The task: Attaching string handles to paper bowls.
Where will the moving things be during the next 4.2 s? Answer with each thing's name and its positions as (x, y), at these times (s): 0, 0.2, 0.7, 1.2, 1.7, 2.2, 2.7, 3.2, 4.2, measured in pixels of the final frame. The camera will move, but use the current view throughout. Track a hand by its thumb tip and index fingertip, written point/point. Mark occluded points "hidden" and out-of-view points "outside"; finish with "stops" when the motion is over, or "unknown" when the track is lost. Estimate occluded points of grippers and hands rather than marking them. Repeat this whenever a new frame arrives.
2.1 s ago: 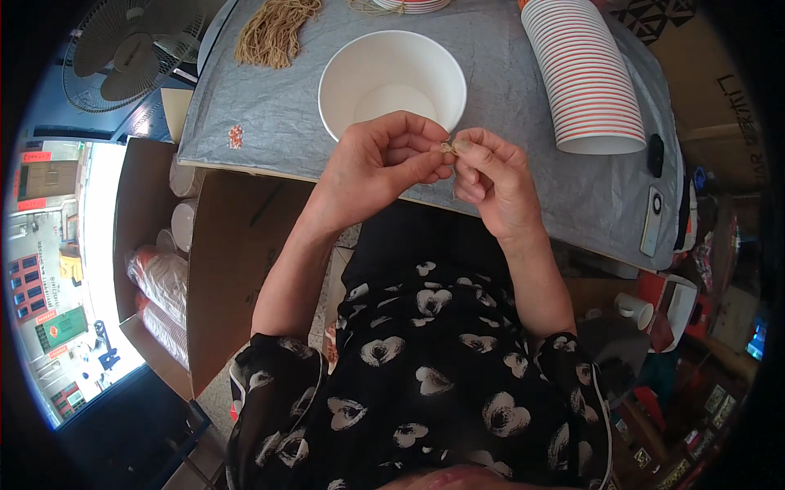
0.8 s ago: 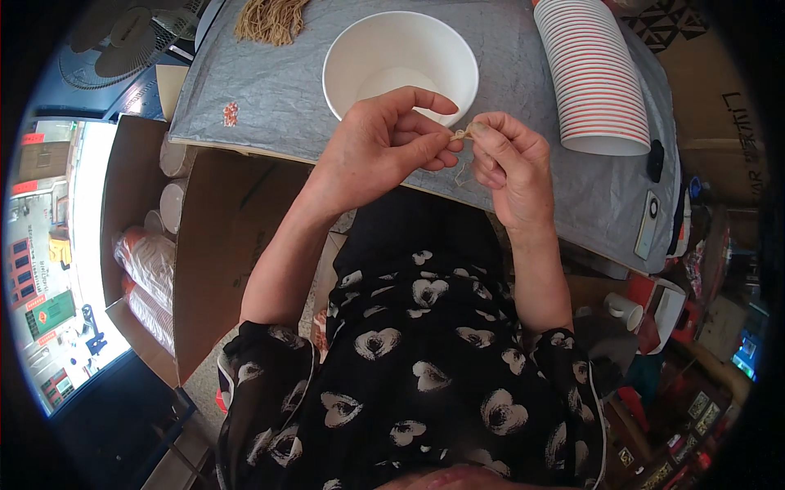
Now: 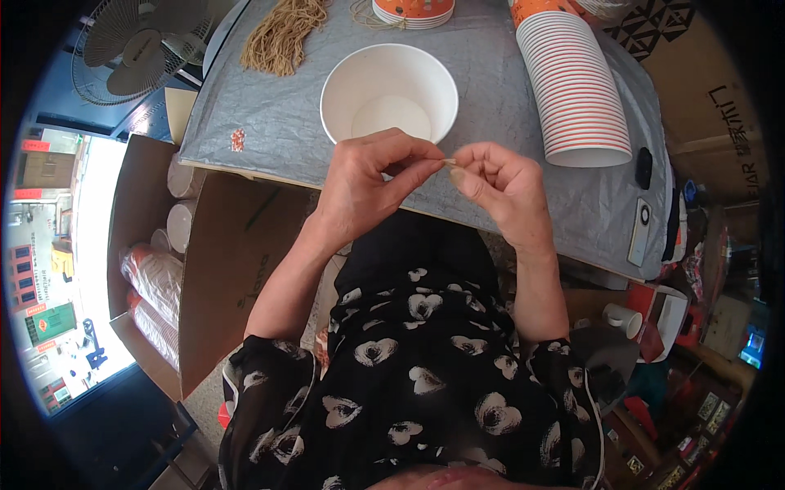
white and orange paper bowl: (389, 98) (390, 100) (404, 99) (371, 75) (371, 75) (368, 76) (368, 76) (388, 84) (380, 126)
piece of jute twine: (450, 162) (460, 170) (511, 151) (495, 123) (503, 152) (410, 168) (418, 162) (392, 50) (400, 122)
left hand: (436, 168)/(438, 155) (428, 167)/(428, 160) (397, 166)/(399, 152) (474, 195)/(475, 169) (378, 181)/(380, 180) (404, 183)/(402, 176) (390, 176)/(384, 171) (384, 143)/(376, 118) (345, 200)/(348, 188)
right hand: (458, 166)/(456, 167) (470, 180)/(470, 183) (535, 163)/(528, 161) (509, 141)/(495, 132) (536, 124)/(525, 116) (421, 172)/(408, 162) (444, 163)/(441, 163) (391, 34)/(385, 38) (376, 169)/(383, 175)

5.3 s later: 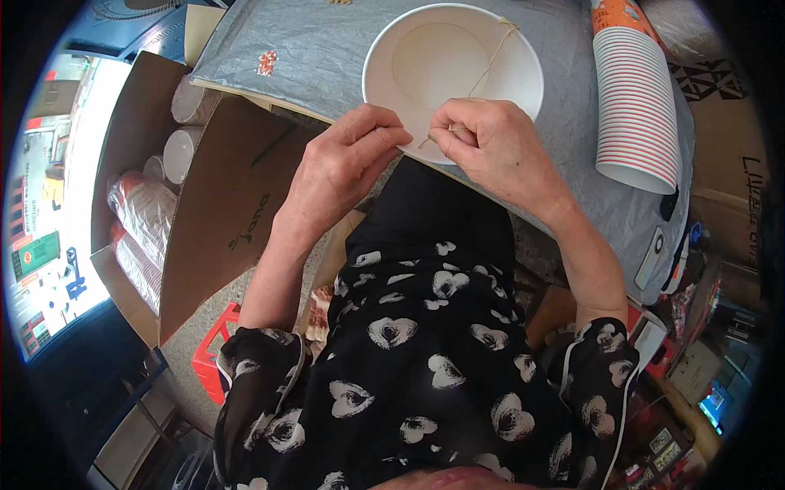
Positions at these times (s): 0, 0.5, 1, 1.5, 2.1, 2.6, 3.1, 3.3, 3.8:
white and orange paper bowl: hidden (451, 77) (448, 75) (446, 78) (447, 78) (430, 57) (437, 41) (431, 33) (424, 25)
piece of jute twine: (477, 83) (477, 86) (474, 83) (473, 82) (475, 83) (439, 62) (444, 34) (440, 25) (426, 20)
right hand: (440, 130)/(447, 137) (444, 135)/(451, 144) (444, 142)/(453, 149) (443, 140)/(451, 146) (441, 142)/(448, 147) (474, 114)/(480, 96) (472, 97)/(499, 62) (463, 83)/(490, 50) (452, 68)/(468, 60)

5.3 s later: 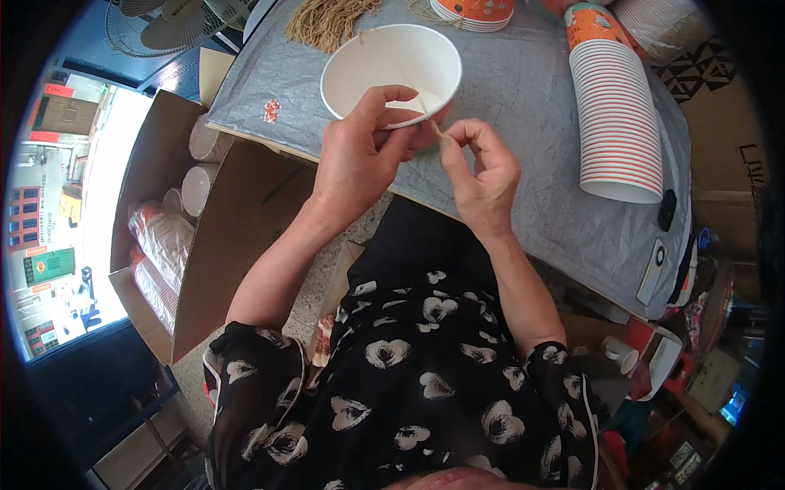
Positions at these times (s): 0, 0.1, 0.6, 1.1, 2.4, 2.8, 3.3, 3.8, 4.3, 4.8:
white and orange paper bowl: (391, 77) (385, 74) (378, 73) (378, 75) (379, 77) (378, 71) (379, 70) (379, 70) (373, 83) (374, 78)
piece of jute twine: (427, 113) (425, 125) (412, 130) (409, 130) (403, 128) (407, 134) (401, 93) (392, 109) (390, 90) (386, 82)
left hand: (411, 128)/(410, 100) (400, 127)/(399, 99) (422, 152)/(428, 152) (427, 156)/(432, 160) (410, 145)/(424, 155) (410, 164)/(409, 162) (414, 118)/(386, 131) (392, 84)/(391, 92) (411, 139)/(405, 132) (404, 130)/(398, 115)
right hand: (445, 143)/(448, 142) (452, 156)/(454, 157) (453, 187)/(448, 190) (434, 173)/(430, 168) (464, 178)/(437, 191) (473, 190)/(468, 191) (457, 142)/(457, 135) (437, 119)/(439, 111) (432, 118)/(434, 111) (428, 118)/(425, 114)

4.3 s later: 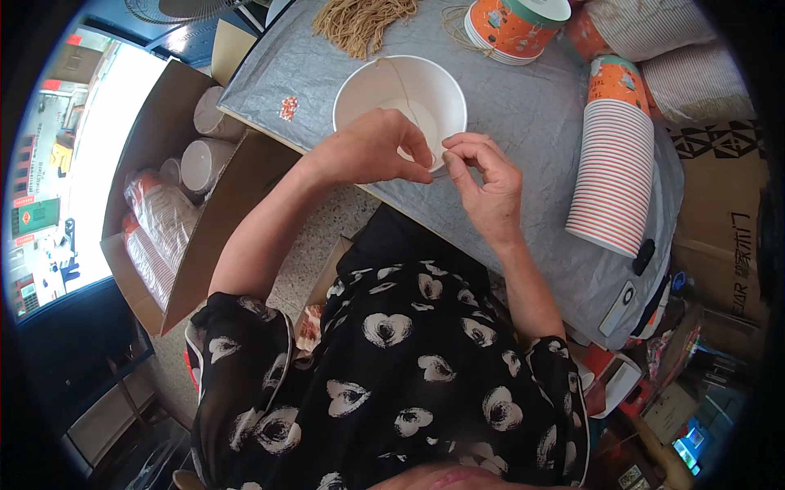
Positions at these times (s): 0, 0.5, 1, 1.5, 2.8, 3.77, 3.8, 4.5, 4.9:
white and orange paper bowl: (400, 111) (403, 108) (414, 108) (417, 103) (441, 107) (475, 112) (477, 112) (483, 117) (486, 121)
piece of jute twine: (415, 122) (413, 114) (419, 135) (437, 162) (457, 152) (473, 144) (474, 144) (463, 140) (465, 147)
left hand: (426, 173)/(420, 164) (421, 164)/(418, 149) (419, 132)/(422, 115) (435, 130)/(437, 126) (438, 152)/(441, 158) (457, 153)/(458, 142) (458, 152)/(458, 141) (451, 138)/(451, 134) (453, 138)/(456, 132)
right hand: (448, 157)/(452, 152) (445, 156)/(443, 153) (456, 168)/(460, 164) (447, 190)/(453, 183) (466, 152)/(472, 155) (478, 129)/(472, 134) (478, 129)/(472, 136) (484, 135)/(479, 131) (465, 158)/(470, 142)

